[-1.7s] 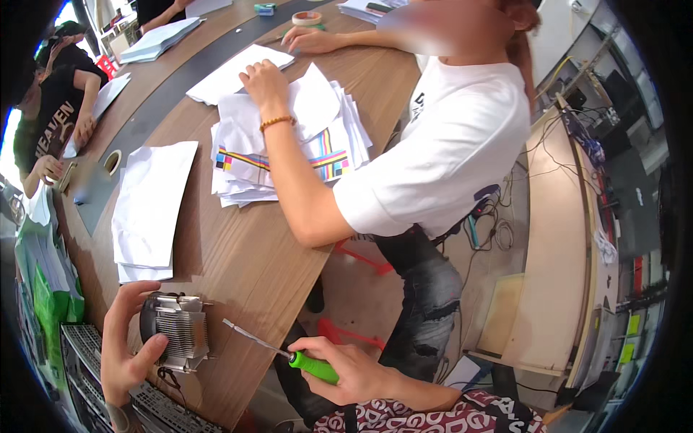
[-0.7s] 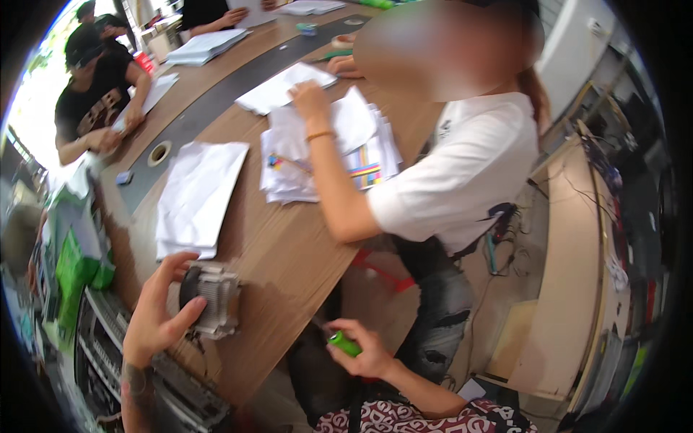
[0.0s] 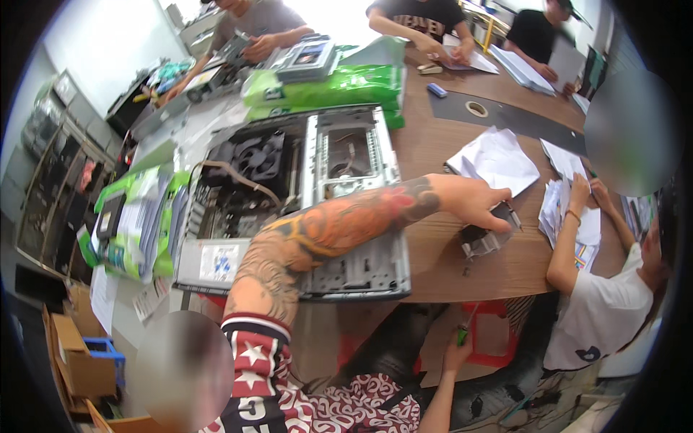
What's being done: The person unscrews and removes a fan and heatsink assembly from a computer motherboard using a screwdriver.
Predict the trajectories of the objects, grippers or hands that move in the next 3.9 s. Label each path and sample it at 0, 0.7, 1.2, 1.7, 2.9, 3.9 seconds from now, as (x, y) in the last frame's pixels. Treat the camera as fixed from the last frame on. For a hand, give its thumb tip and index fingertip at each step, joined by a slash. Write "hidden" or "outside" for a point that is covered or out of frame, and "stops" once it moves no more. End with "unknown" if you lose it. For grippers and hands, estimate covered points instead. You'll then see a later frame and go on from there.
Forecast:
green-handled screwdriver: (462, 334) (431, 347) (422, 338) (420, 332) (484, 346) (491, 306)
left hand: (507, 230)/(504, 202) (507, 225)/(503, 199) (503, 231)/(495, 208) (497, 233)/(502, 206) (489, 224)/(501, 200) (489, 222)/(507, 207)
right hand: (458, 330)/(459, 329) (420, 342)/(420, 342) (419, 324)/(416, 327) (416, 323)/(413, 330) (471, 337)/(481, 333) (481, 310)/(498, 287)

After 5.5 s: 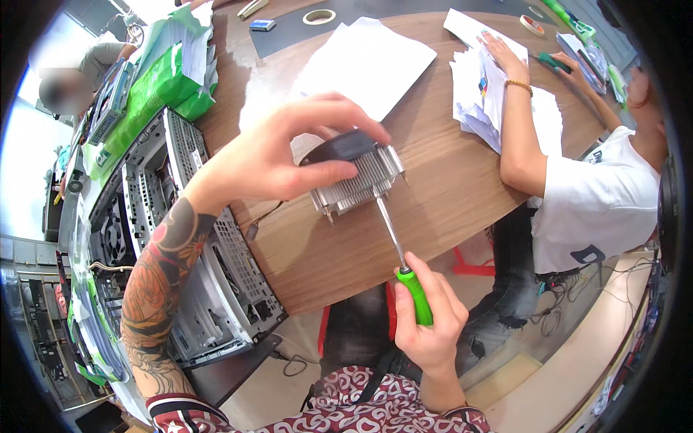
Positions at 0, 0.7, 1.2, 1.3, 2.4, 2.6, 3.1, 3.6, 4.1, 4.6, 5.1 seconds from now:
green-handled screwdriver: (408, 280) (442, 274) (395, 275) (385, 278) (519, 222) (552, 213) (442, 67) (432, 82) (439, 87) (486, 78) (398, 93)
left hand: (349, 175)/(379, 144) (344, 180)/(364, 168) (343, 179)/(353, 166) (343, 178)/(354, 165) (344, 172)/(366, 151) (337, 169)/(370, 144) (332, 163)/(370, 137) (332, 169)/(364, 150) (340, 171)/(367, 145) (336, 167)/(370, 137) (324, 159)/(359, 129)
right hand: (401, 285)/(410, 253) (445, 306)/(481, 244) (363, 300)/(383, 259) (356, 298)/(376, 259) (511, 265)/(542, 227) (580, 219)/(612, 146) (473, 53)/outside (419, 75)/outside (451, 76)/outside (477, 41)/outside (392, 76)/outside

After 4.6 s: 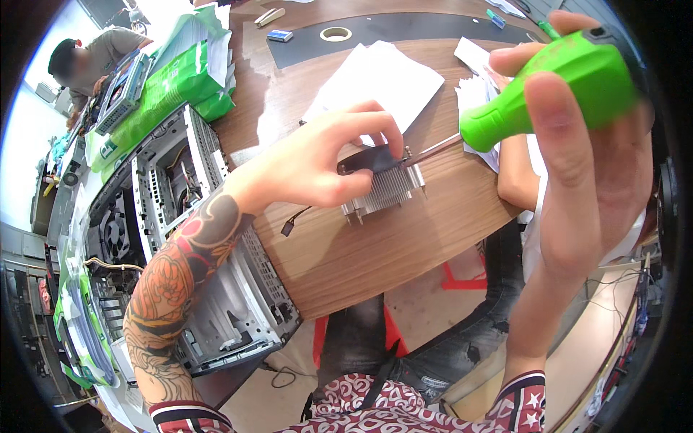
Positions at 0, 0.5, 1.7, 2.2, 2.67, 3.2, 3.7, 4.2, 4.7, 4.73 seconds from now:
CPU cooler with black fan and aluminium heatsink: (380, 182) (375, 183) (376, 185) (379, 182) (373, 186) (353, 179) (373, 172) (369, 194) (375, 214) (376, 215)
green-handled screwdriver: (507, 116) (462, 124) (438, 117) (487, 101) (502, 63) (488, 87) (535, 75) (513, 131) (512, 158) (512, 158)
left hand: (361, 178)/(391, 153) (352, 170)/(384, 145) (359, 166)/(382, 150) (356, 174)/(382, 155) (360, 188)/(382, 138) (360, 200)/(377, 134) (369, 186)/(376, 140) (372, 160)/(364, 143) (354, 185)/(354, 181) (353, 185)/(353, 180)
right hand: (506, 92)/(540, 25) (466, 114)/(500, 24) (395, 121)/(455, 34) (459, 127)/(503, 50) (460, 83)/(511, 21) (445, 109)/(507, 41) (491, 89)/(539, 20) (523, 136)/(553, 57) (540, 159)/(557, 83) (524, 158)/(544, 84)

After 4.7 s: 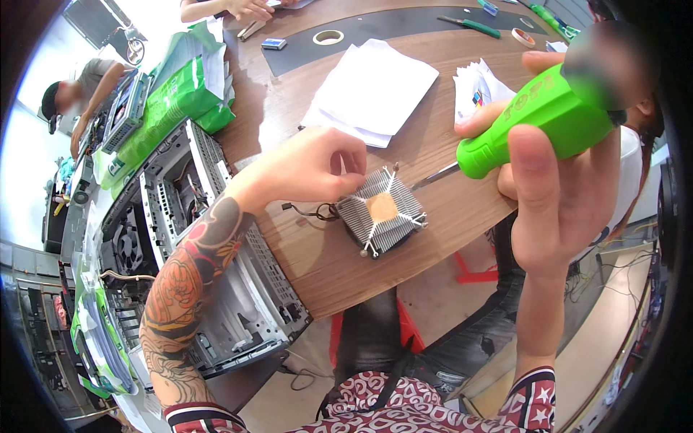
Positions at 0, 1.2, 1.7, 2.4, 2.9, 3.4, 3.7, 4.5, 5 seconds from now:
CPU cooler with black fan and aluminium heatsink: (380, 211) (382, 212) (399, 207) (393, 211) (393, 211) (398, 213) stops
green-handled screwdriver: (500, 144) (502, 233) (573, 231) (525, 164) (495, 137) (465, 129) (485, 149) (475, 142) (450, 141)
left hand: (356, 183)/(356, 179) (372, 195)/(389, 158) (372, 237)/(406, 180) (393, 233)/(398, 185) (395, 244)/(398, 182) (403, 250)/(402, 186) stops
right hand: (512, 143)/(527, 65) (545, 267)/(561, 156) (632, 258)/(623, 183) (577, 168)/(562, 93) (514, 110)/(529, 46) (432, 143)/(480, 57) (485, 126)/(519, 54) (467, 138)/(518, 48) (445, 141)/(476, 48)

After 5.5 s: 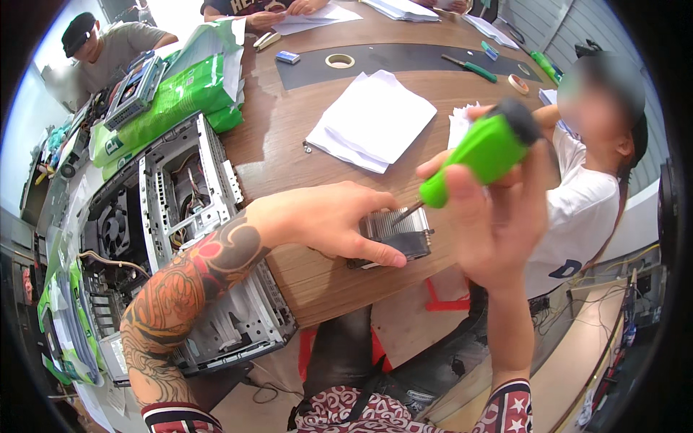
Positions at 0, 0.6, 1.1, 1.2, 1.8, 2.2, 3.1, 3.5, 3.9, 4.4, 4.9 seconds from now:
green-handled screwdriver: (446, 181) (450, 170) (454, 172) (434, 173) (436, 173) (441, 175) (493, 176) (480, 176) (447, 178) (429, 165) (521, 192)
left hand: (398, 265)/(389, 211) (371, 233)/(380, 203) (372, 218)/(375, 211) (373, 215)/(378, 207) (376, 213)/(379, 207) (382, 215)/(379, 208) (381, 215)/(384, 211) (379, 220)/(388, 214) (380, 219)/(390, 211) (381, 209)/(394, 203) (380, 213)/(386, 209)
right hand: (465, 170)/(492, 107) (460, 151)/(486, 89) (447, 161)/(479, 95) (428, 174)/(461, 109) (440, 165)/(476, 96) (456, 169)/(493, 101) (504, 161)/(533, 112) (466, 166)/(503, 110) (434, 186)/(476, 119) (427, 162)/(460, 91) (532, 151)/(537, 122)

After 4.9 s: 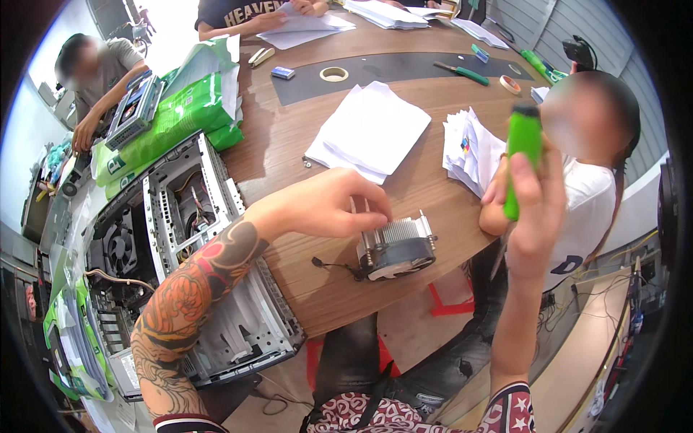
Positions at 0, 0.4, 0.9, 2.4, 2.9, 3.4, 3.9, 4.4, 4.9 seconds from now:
CPU cooler with black fan and aluminium heatsink: (396, 247) (394, 247) (390, 254) (380, 210) (380, 239) (376, 222) (379, 219) stops
green-handled screwdriver: (513, 195) (465, 229) (415, 205) (494, 323) (498, 315) (477, 299) (427, 312) (430, 300) (425, 312)
left hand: (379, 224)/(384, 219) (372, 222)/(376, 217) (376, 280)/(378, 229) (369, 243)/(387, 171) (369, 250)/(370, 194) (366, 227)/(385, 180) (366, 226)/(390, 182) (370, 221)/(391, 180) (368, 215)/(392, 173)
right hand: (521, 155)/(525, 125) (430, 235)/(444, 218) (389, 242)/(402, 223) (526, 306)/(502, 293) (525, 321)/(508, 299) (470, 341)/(492, 293) (412, 332)/(434, 304) (395, 355)/(424, 317) (407, 327)/(432, 298)

